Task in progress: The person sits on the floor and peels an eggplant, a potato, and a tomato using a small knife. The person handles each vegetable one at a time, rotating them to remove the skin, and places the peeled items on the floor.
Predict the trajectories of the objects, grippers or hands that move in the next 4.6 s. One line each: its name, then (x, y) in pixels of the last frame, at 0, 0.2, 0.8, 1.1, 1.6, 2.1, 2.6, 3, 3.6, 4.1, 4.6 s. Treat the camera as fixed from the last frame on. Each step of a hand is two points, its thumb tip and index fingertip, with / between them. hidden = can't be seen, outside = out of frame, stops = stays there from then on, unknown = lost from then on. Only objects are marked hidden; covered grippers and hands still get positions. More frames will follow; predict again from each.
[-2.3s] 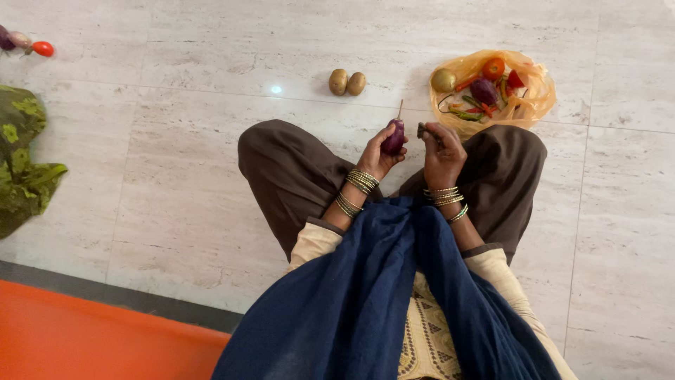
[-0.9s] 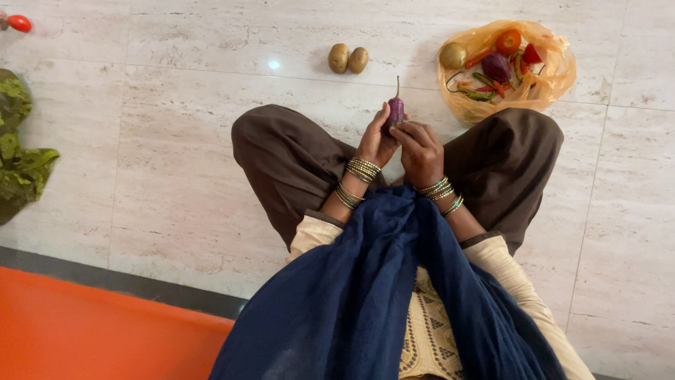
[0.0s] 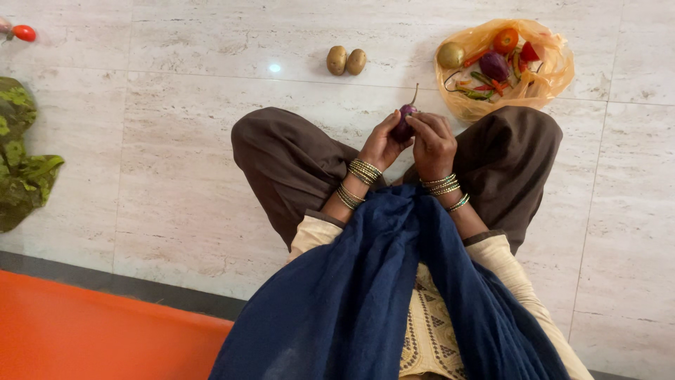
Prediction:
small purple eggplant with long stem: (404, 121) (396, 117) (398, 122) (390, 115) (390, 114) (394, 116) (399, 122) (398, 119) (395, 115) (393, 114) (404, 121)
small dark peeling tool: (409, 117) (397, 124) (403, 120) (390, 129) (386, 133) (391, 126) (406, 117) (403, 120) (397, 123) (397, 122) (414, 110)
left hand: (395, 112)/(407, 112) (384, 107)/(399, 109) (386, 110)/(401, 110) (379, 107)/(394, 108) (378, 105)/(391, 109) (383, 109)/(396, 105) (388, 111)/(402, 110) (387, 110)/(401, 110) (384, 108)/(395, 107) (380, 107)/(393, 106) (397, 113)/(409, 109)
right hand: (419, 128)/(411, 116) (408, 136)/(398, 124) (414, 130)/(406, 119) (403, 138)/(392, 129) (398, 143)/(385, 134) (403, 138)/(392, 126) (414, 127)/(408, 115) (410, 130)/(403, 119) (405, 131)/(397, 122) (406, 132)/(397, 121) (422, 121)/(416, 111)

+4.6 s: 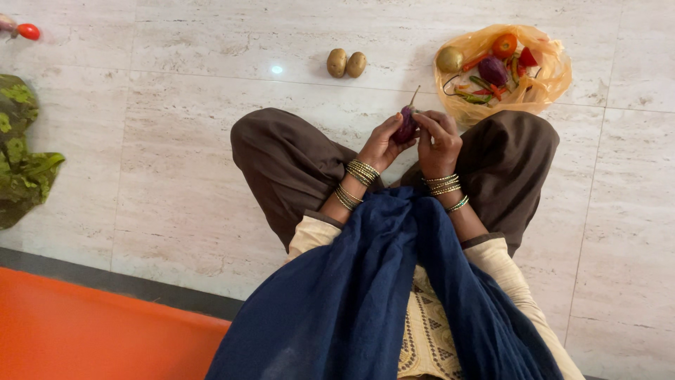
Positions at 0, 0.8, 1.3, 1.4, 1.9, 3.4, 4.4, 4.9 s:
small purple eggplant with long stem: (405, 125) (398, 119) (404, 124) (407, 126) (396, 114) (406, 125) (400, 114) (400, 114)
small dark peeling tool: (416, 114) (404, 121) (414, 117) (419, 115) (403, 124) (419, 119) (405, 124) (409, 121)
left hand: (398, 116)/(410, 113) (394, 115)/(399, 111) (395, 117)/(406, 119) (399, 119)/(408, 118) (386, 111)/(393, 110) (397, 120)/(406, 121) (392, 115)/(399, 115) (392, 115)/(400, 115)
right hand: (423, 125)/(417, 114) (412, 129)/(405, 121) (421, 124)/(416, 115) (424, 121)/(420, 112) (410, 130)/(405, 122) (425, 122)/(422, 115) (414, 130)/(408, 121) (416, 128)/(411, 119)

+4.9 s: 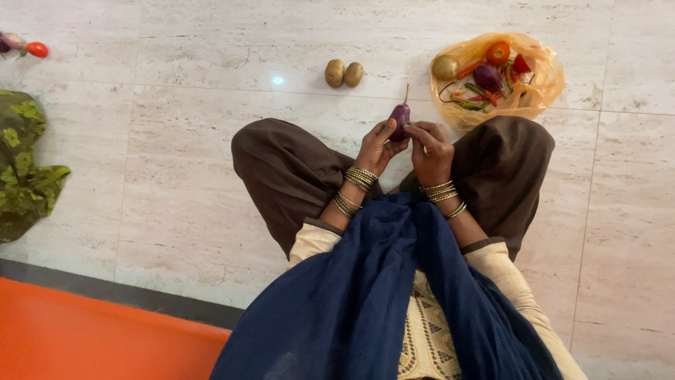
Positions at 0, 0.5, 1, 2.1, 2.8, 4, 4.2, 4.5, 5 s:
right hand: (414, 134)/(408, 125) (424, 125)/(420, 118) (416, 132)/(411, 122) (415, 129)/(410, 120) (415, 131)/(410, 122) (416, 130)/(410, 122) (420, 125)/(417, 117) (405, 140)/(396, 130) (421, 124)/(418, 116)

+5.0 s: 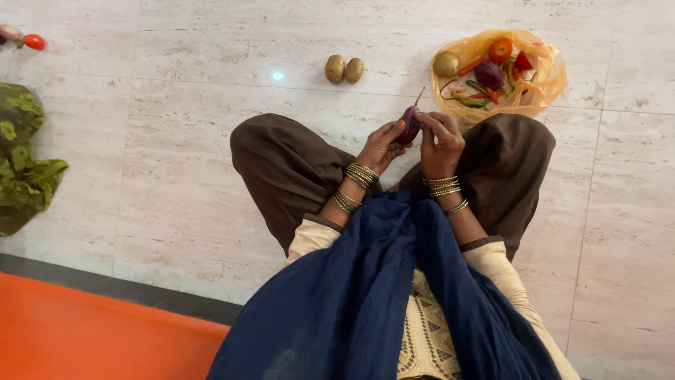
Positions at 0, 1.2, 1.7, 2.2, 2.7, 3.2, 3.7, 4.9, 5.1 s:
small purple eggplant with long stem: (408, 125) (392, 120) (398, 116) (399, 120) (407, 128) (398, 121) (395, 119) (403, 124) (396, 117)
small dark peeling tool: (418, 115) (404, 122) (402, 126) (405, 123) (418, 120) (402, 126) (403, 125) (414, 116) (401, 125)
left hand: (400, 123)/(408, 123) (388, 117)/(395, 121) (388, 118)/(395, 109) (387, 121)/(395, 114) (399, 126)/(410, 123) (390, 120)/(399, 117) (386, 117)/(395, 116) (392, 121)/(401, 119) (383, 117)/(393, 111)
right hand: (424, 122)/(420, 114) (412, 128)/(407, 120) (409, 131)/(404, 122) (412, 131)/(405, 123) (427, 122)/(423, 114) (411, 136)/(404, 125) (409, 132)/(404, 123) (419, 122)/(415, 114) (409, 134)/(401, 124)

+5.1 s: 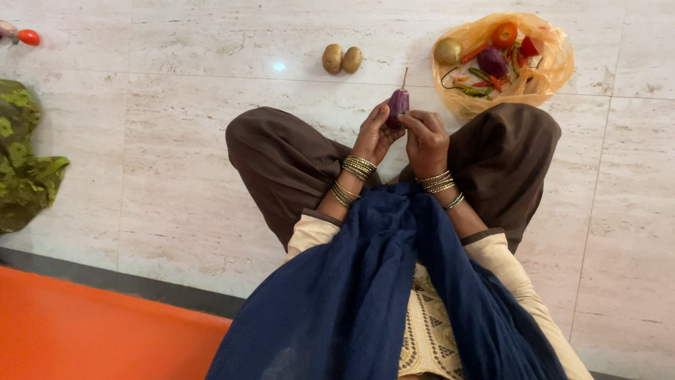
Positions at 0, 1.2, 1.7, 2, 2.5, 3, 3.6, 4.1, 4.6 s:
small dark peeling tool: (402, 116) (414, 106) (398, 116) (415, 105) (403, 115) (400, 117) (407, 111) (412, 108) (395, 120)
left hand: (384, 108)/(394, 102) (394, 113)/(406, 113) (385, 107)/(394, 107) (395, 111)/(405, 112) (387, 109)/(396, 110) (381, 106)/(390, 107) (389, 108)/(400, 110) (396, 114)/(402, 109) (381, 105)/(393, 106)
right hand: (411, 125)/(402, 115) (422, 115)/(416, 106) (408, 128)/(399, 116) (420, 115)/(416, 106) (411, 124)/(405, 113) (408, 123)/(401, 114) (414, 118)/(409, 108) (420, 115)/(413, 106) (405, 129)/(396, 119)

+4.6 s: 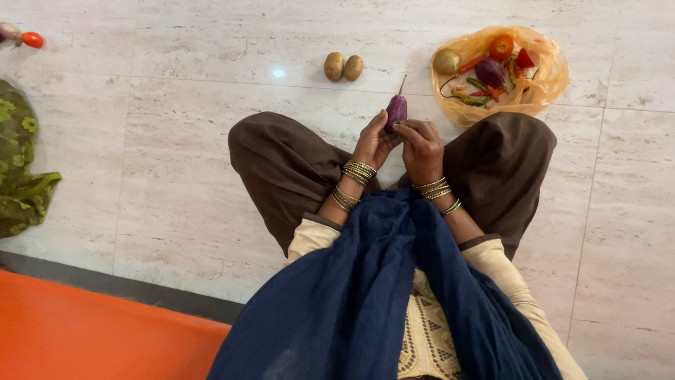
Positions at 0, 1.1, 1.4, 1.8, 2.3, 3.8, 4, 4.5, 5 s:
small purple eggplant with long stem: (397, 112) (401, 120) (394, 117) (408, 126) (399, 117) (395, 114) (405, 124) (399, 116) (401, 103)
small dark peeling tool: (397, 126) (409, 116) (401, 124) (417, 114) (401, 124) (399, 126) (416, 119) (406, 123) (422, 107)
left hand: (382, 111)/(393, 112) (393, 117)/(402, 116) (387, 113)/(394, 114) (396, 119)/(407, 121) (389, 115)/(397, 114) (382, 111)/(394, 113) (393, 117)/(406, 122) (390, 112)/(402, 116) (404, 99)/(405, 100)
right hand: (406, 135)/(397, 124) (418, 123)/(412, 115) (410, 132)/(401, 122) (424, 119)/(420, 111) (409, 131)/(403, 121) (406, 133)/(399, 124) (423, 120)/(418, 112) (411, 128)/(407, 119) (416, 110)/(419, 97)

